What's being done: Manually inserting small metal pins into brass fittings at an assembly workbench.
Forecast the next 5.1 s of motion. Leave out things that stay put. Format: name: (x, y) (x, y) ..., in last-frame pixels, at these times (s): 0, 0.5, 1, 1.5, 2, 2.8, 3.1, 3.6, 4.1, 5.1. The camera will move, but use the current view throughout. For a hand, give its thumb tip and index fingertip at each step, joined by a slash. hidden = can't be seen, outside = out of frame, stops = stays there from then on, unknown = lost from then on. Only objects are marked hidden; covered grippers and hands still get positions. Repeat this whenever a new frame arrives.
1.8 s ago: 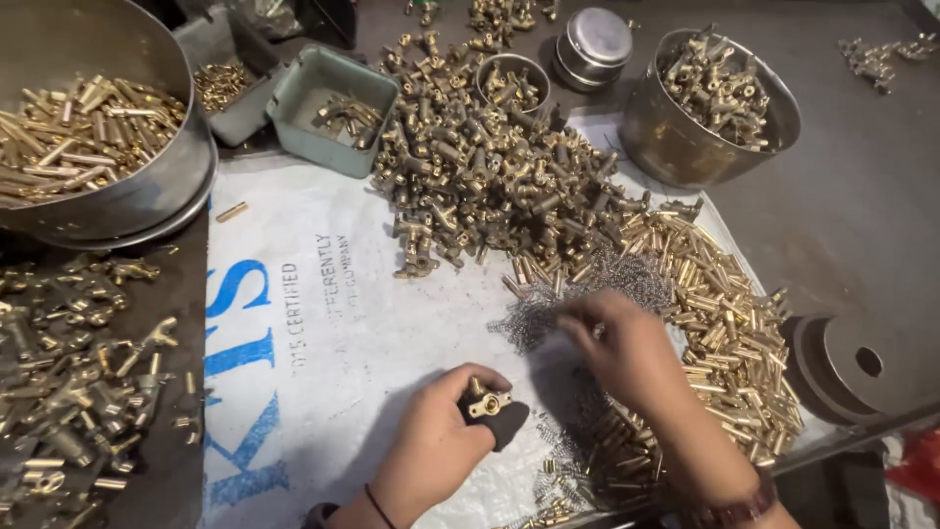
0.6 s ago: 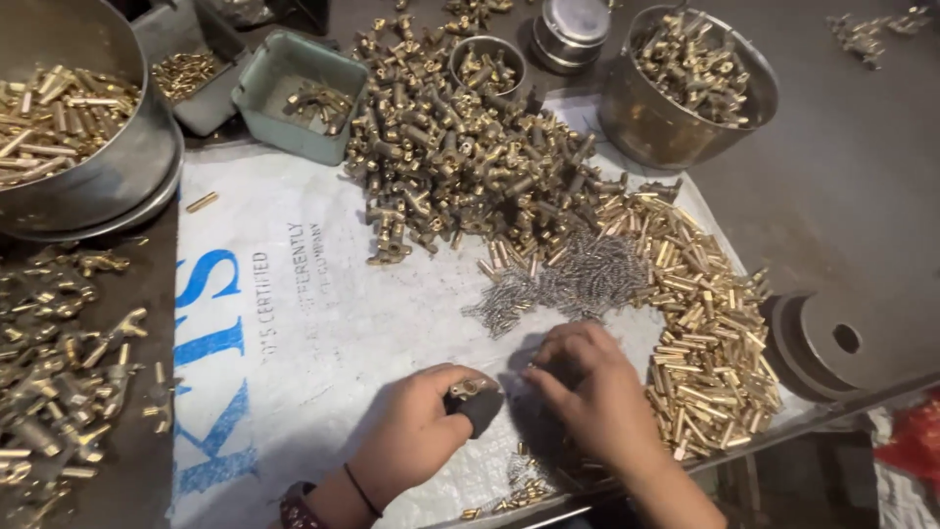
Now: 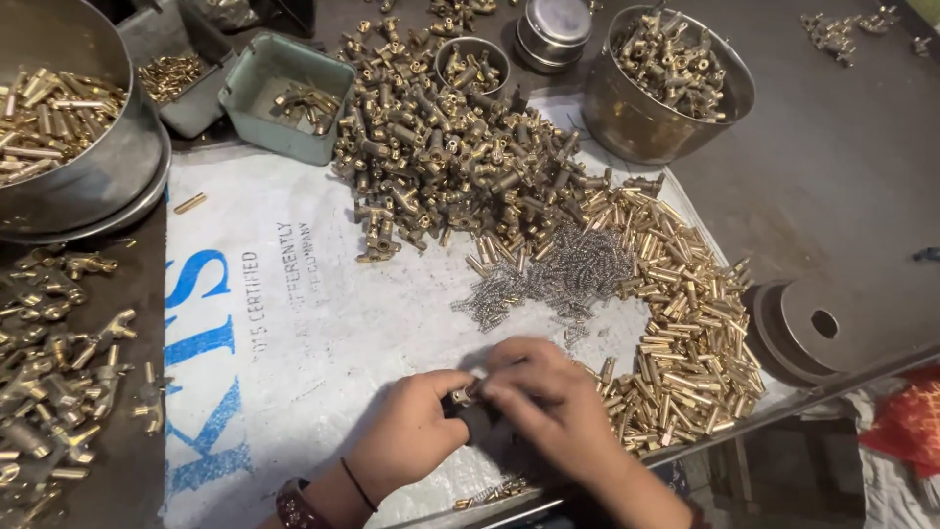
brass fitting: (461, 397) (446, 369) (471, 396) (471, 398) (459, 403) (439, 411) (449, 413) hidden hidden hidden
brass fitting: hidden hidden hidden hidden hidden hidden hidden hidden (432, 351) (461, 401)
left hand: (474, 422)/(481, 400) (457, 397)/(478, 368) (491, 416)/(498, 406) (474, 426)/(485, 420) (472, 377)/(487, 411) (443, 350)/(459, 385) (447, 374)/(465, 390) (445, 355)/(458, 386) (457, 375)/(464, 348) (469, 424)/(485, 391)
right hand: (504, 385)/(505, 371) (601, 341)/(606, 327) (508, 374)/(494, 367) (497, 385)/(494, 368) (567, 335)/(565, 318) (476, 396)/(476, 380) (467, 402)/(473, 388) (541, 229)/(546, 202) (535, 384)/(535, 366) (492, 405)/(491, 381)

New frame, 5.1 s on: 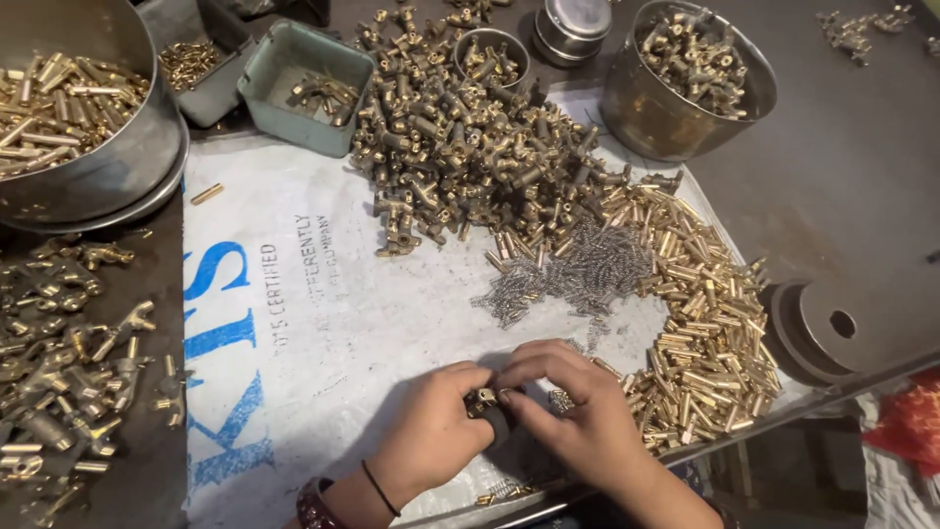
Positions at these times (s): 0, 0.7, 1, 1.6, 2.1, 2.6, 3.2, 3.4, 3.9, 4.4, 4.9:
brass fitting: (480, 398) (491, 388) (490, 399) (482, 395) (474, 393) (465, 410) hidden hidden hidden hidden hidden
brass fitting: hidden hidden hidden hidden hidden hidden hidden hidden hidden (431, 327) (490, 359)
brass pin: hidden (583, 354) (506, 388) hidden hidden hidden hidden hidden hidden hidden hidden
left hand: (488, 421)/(504, 389) (497, 416)/(513, 395) (497, 425)/(509, 397) (489, 377)/(503, 406) (476, 356)/(492, 404) (472, 364)/(489, 385) (478, 356)/(495, 386) (464, 353)/(489, 367) (477, 362)/(498, 370) (447, 339)/(467, 328) (479, 390)/(505, 362)
right hand: (513, 403)/(512, 379) (583, 375)/(583, 349) (524, 376)/(519, 365) (586, 361)/(583, 346) (568, 377)/(572, 357) (494, 405)/(498, 389) (528, 214)/(544, 198) (545, 239)/(551, 231) (511, 228)/(543, 220) (501, 318)/(502, 308) (558, 370)/(560, 343)

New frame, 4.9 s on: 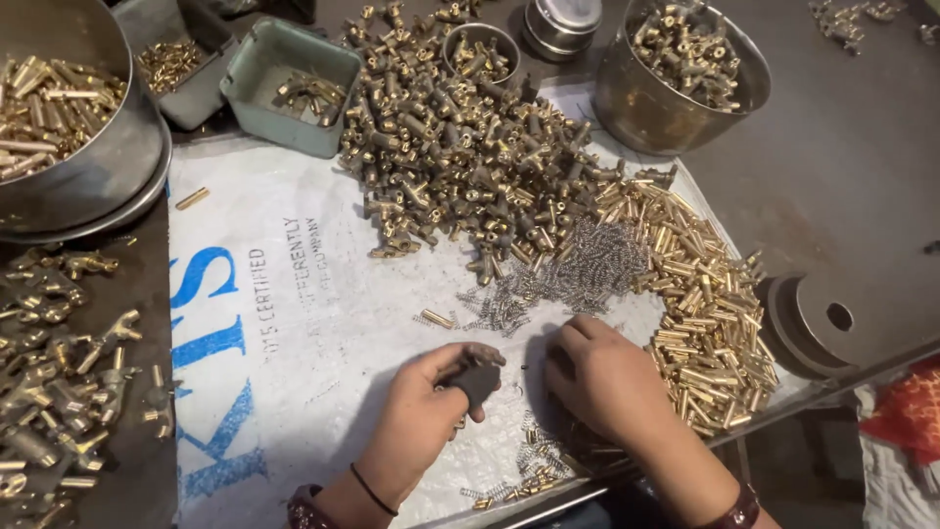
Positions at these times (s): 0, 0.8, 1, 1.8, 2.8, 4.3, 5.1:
brass fitting: (482, 357) (462, 360) (462, 353) (452, 355) (472, 380) hidden (466, 381)
brass pin: (436, 319) (436, 319) (436, 319) (436, 319) (486, 312) hidden hidden
left hand: (471, 389)/(497, 361) (479, 384)/(482, 356) (480, 375)/(479, 352) (470, 378)/(480, 353) (494, 400)/(502, 386) (484, 382)/(504, 397) (454, 342)/(472, 376)
right hand: (551, 367)/(553, 340) (480, 350)/(474, 344) (498, 347)/(478, 335) (508, 389)/(513, 365) (504, 320)/(498, 303) (578, 357)/(574, 338) (489, 389)/(484, 368)

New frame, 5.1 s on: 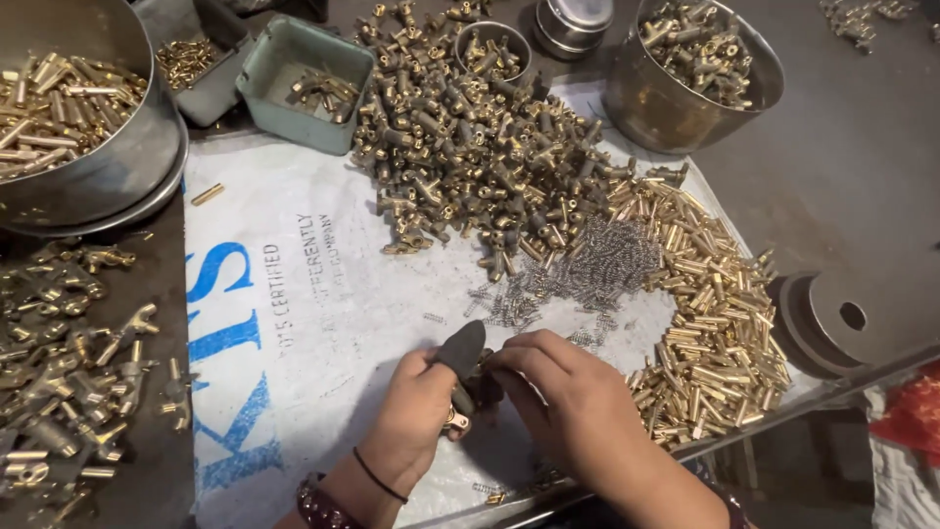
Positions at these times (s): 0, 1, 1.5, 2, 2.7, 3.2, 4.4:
brass fitting: hidden hidden (542, 457) (497, 387) (498, 368) (509, 384) (484, 379)
brass pin: hidden hidden (504, 262) (504, 262) (515, 314) (526, 361) hidden
left hand: (467, 337)/(484, 371) (478, 360)/(488, 341) (546, 476)/(567, 465) (505, 409)/(520, 388) (510, 391)/(519, 376) (516, 410)/(528, 382) (476, 347)/(505, 368)
right hand: (503, 381)/(498, 361) (492, 268)/(494, 250) (442, 318)/(431, 304) (527, 390)/(524, 375) (529, 286)/(529, 271) (547, 363)/(534, 331) (589, 373)/(583, 354)

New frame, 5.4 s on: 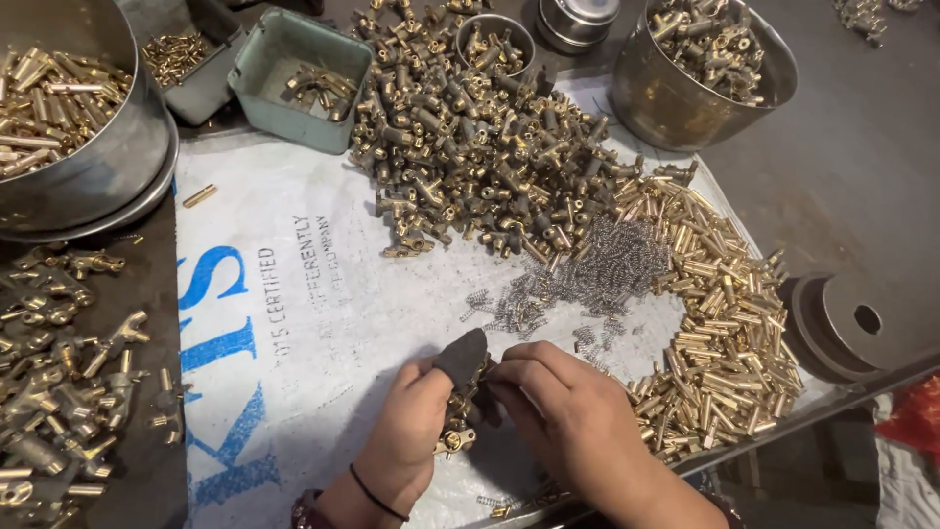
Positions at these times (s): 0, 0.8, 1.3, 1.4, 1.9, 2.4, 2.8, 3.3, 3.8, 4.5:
brass fitting: (457, 438) (453, 430) (452, 426) (451, 425) (358, 414) hidden hidden hidden hidden hidden
brass fitting: (477, 376) (472, 376) (473, 374) (472, 372) (370, 342) hidden hidden hidden hidden hidden
brass fitting: hidden hidden hidden hidden hidden hidden (417, 353) (486, 401) (467, 382) (456, 363)
left hand: (466, 352)/(490, 375) (463, 330)/(497, 370) (466, 335)/(497, 369) (469, 333)/(498, 368) (370, 355)/(394, 335) (69, 434)/(84, 306) (445, 376)/(449, 360) (488, 441)/(514, 407) (477, 409)/(496, 390) (462, 389)/(490, 369)
right hand: (502, 394)/(499, 374) (551, 498)/(545, 459) outside/(426, 515) outside/(388, 505) (529, 388)/(516, 348) (499, 218)/(519, 213) (467, 316)/(456, 297) (511, 403)/(514, 385) (529, 246)/(535, 236) (546, 283)/(557, 264)

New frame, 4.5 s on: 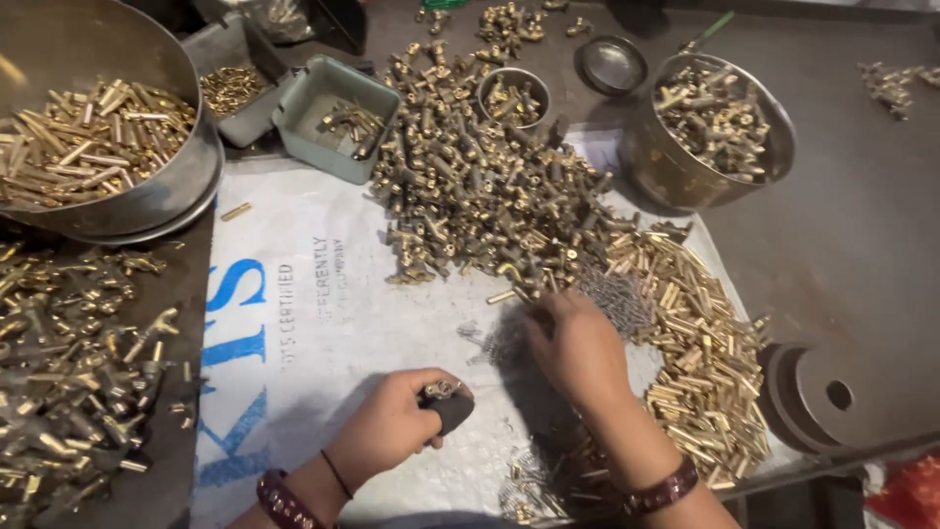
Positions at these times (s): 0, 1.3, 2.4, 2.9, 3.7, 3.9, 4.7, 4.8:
brass fitting: (441, 391) hidden (492, 432) (487, 439) hidden hidden hidden hidden
brass fitting: hidden hidden hidden hidden hidden (485, 393) (506, 420) (507, 419)
left hand: (442, 416)/(471, 400) (523, 431)/(523, 468) (493, 378)/(513, 425) (495, 401)/(514, 422) (477, 386)/(479, 398) (504, 414)/(516, 372) (520, 443)/(527, 432) (519, 444)/(528, 429)
right hand: (531, 328)/(545, 311) (538, 457)/(537, 400) (536, 435)/(532, 418) (516, 426)/(525, 413) (568, 294)/(575, 280) (520, 379)/(527, 360) (558, 410)/(565, 387) (552, 417)/(549, 390)

